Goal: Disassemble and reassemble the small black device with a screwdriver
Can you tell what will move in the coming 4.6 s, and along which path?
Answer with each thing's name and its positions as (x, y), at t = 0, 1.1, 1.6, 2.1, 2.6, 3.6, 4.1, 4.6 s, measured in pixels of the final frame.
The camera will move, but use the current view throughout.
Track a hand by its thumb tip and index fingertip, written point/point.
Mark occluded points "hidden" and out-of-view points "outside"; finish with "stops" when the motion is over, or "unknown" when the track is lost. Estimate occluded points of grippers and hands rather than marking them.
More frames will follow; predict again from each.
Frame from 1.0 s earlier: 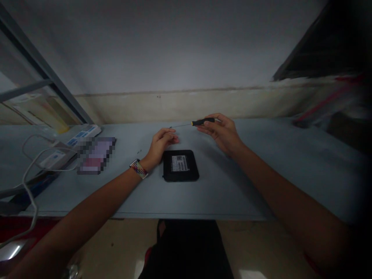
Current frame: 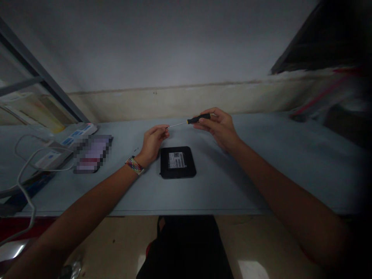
black and yellow screwdriver: (195, 119) (195, 117) (196, 116) (195, 121) (190, 128) (188, 130) (186, 130) (185, 129)
tiny dark screw: (167, 127) (167, 127) (168, 128) (170, 142) hidden hidden hidden hidden
left hand: (165, 128)/(167, 127) (166, 129)/(167, 128) (160, 126)/(166, 126) (164, 127)/(170, 130) (175, 133)/(178, 141) stops
right hand: (197, 119)/(202, 116) (199, 116)/(202, 110) (202, 112)/(208, 113) (200, 114)/(205, 112) (192, 126)/(194, 116) (190, 128)/(192, 117) (189, 131)/(191, 118) (185, 129)/(187, 118)

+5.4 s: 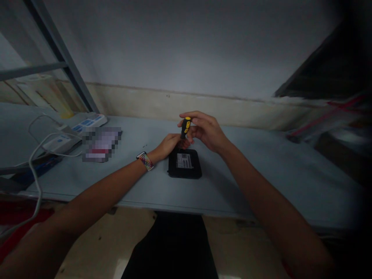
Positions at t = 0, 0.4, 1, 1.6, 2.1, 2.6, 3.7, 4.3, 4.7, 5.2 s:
right hand: (189, 121)/(181, 118) (184, 123)/(193, 120) (185, 120)/(185, 117) (188, 119)/(183, 120) (187, 118)/(183, 121) (187, 117)/(183, 121) (186, 122)/(191, 126) (182, 125)/(193, 123) (185, 121)/(188, 123) (185, 120)/(186, 124)

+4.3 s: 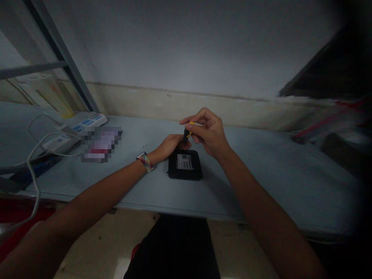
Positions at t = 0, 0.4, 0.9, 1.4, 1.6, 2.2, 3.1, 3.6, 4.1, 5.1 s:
black and yellow screwdriver: (187, 134) (187, 133) (185, 132) (183, 134) (184, 134) (185, 136) (191, 119) (160, 142) (162, 140) (214, 121)
tiny dark screw: (143, 146) (143, 146) (143, 146) (143, 146) (143, 146) (143, 146) (143, 146) (143, 147) (142, 147) (182, 127)
left hand: (186, 136)/(189, 145) (185, 136)/(188, 146) (185, 137)/(188, 146) (186, 135)/(188, 145) (186, 134)/(188, 145) (185, 135)/(189, 144) (186, 137)/(189, 146) (189, 147)/(191, 144) (188, 147)/(191, 145) (183, 134)/(181, 129)
right hand: (183, 125)/(194, 123) (185, 121)/(188, 123) (186, 120)/(186, 125) (183, 123)/(182, 123) (180, 126)/(190, 126) (181, 126)/(191, 127) (196, 110)/(192, 107) (158, 145)/(155, 139) (159, 144)/(157, 138) (222, 114)/(219, 115)

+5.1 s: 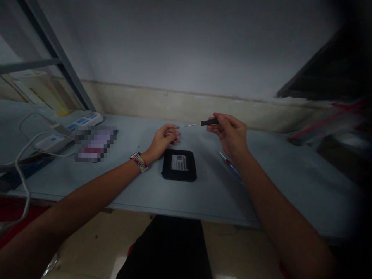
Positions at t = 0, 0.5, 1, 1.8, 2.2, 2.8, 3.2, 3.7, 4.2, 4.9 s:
black and yellow screwdriver: (209, 122) (209, 124) (208, 125) (208, 124) (211, 123) (207, 139) (204, 141) (201, 144) (200, 148) (204, 157)
tiny dark screw: (178, 127) (179, 129) (178, 131) (180, 134) (180, 135) (193, 171) (191, 172) (190, 171) hidden hidden
left hand: (178, 134)/(177, 129) (179, 132)/(178, 130) (179, 133)/(179, 131) (179, 136)/(180, 134) (176, 135)/(181, 130) (185, 155)/(189, 159) stops
right hand: (217, 115)/(214, 116) (217, 117)/(213, 117) (215, 118)/(212, 117) (215, 121)/(219, 120) (219, 119)/(223, 119) (210, 131)/(208, 125) (208, 134)/(204, 127) (203, 139)/(199, 132) (201, 146)/(200, 137) (216, 146)/(201, 147)

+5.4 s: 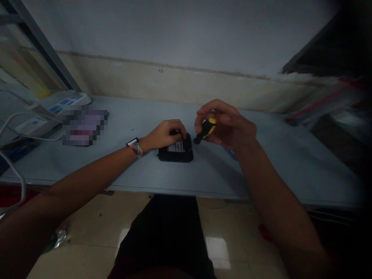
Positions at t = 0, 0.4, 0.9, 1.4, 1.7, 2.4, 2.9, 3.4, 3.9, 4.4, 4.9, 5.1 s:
left hand: (180, 136)/(185, 139) (180, 136)/(185, 138) (180, 136)/(185, 139) (179, 136)/(184, 138) (178, 136)/(185, 138) (179, 135)/(184, 138) (179, 136)/(184, 138) (179, 136)/(184, 138) (179, 135)/(185, 138) (180, 135)/(185, 138) (182, 138)/(186, 139) (185, 151)/(190, 142)
right hand: (217, 117)/(203, 117) (209, 125)/(207, 117) (210, 123)/(208, 116) (209, 123)/(208, 118) (207, 115)/(202, 119) (209, 122)/(205, 122) (209, 120)/(206, 121) (208, 120)/(207, 121) (206, 122)/(206, 122) (204, 121)/(202, 123) stops

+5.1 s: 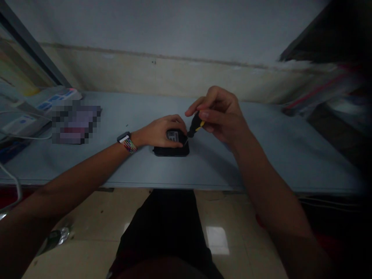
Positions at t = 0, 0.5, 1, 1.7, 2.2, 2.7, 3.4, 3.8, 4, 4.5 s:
black and yellow screwdriver: (195, 125) (195, 125) (197, 127) (192, 126) (198, 129) (195, 127) (194, 125) (202, 120) (200, 124) (199, 122)
right hand: (196, 111)/(204, 110) (199, 109)/(203, 111) (203, 108)/(202, 114) (193, 128)/(190, 130) (192, 131)/(201, 135) (200, 127)/(191, 129) (193, 131)/(197, 129) (196, 117)/(196, 118) (207, 114)/(193, 117) (195, 114)/(188, 113)

